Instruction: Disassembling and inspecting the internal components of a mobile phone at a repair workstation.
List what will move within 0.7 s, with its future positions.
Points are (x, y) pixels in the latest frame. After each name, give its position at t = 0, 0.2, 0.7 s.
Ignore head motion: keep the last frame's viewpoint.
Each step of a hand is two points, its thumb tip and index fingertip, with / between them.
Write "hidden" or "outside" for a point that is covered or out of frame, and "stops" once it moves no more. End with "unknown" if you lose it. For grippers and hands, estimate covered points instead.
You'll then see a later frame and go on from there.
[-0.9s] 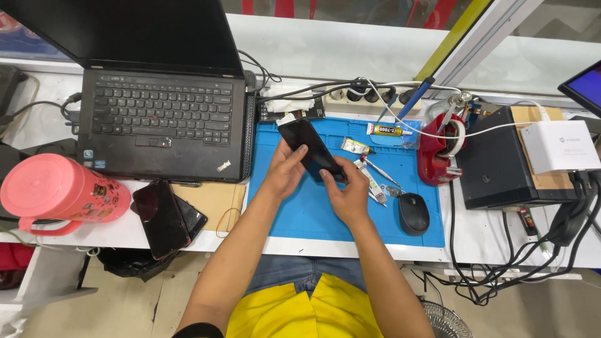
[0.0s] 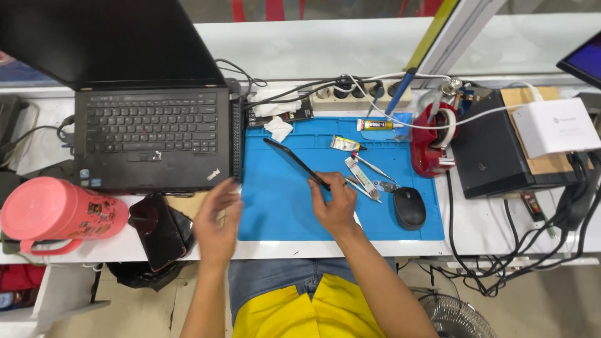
black smartphone: (299, 163) (294, 161) (254, 189)
left hand: (242, 200)/(229, 180) (180, 236)/(117, 224) (174, 246)/(136, 221)
right hand: (312, 178)/(314, 178) (304, 182)/(309, 175) (276, 205)/(276, 193)

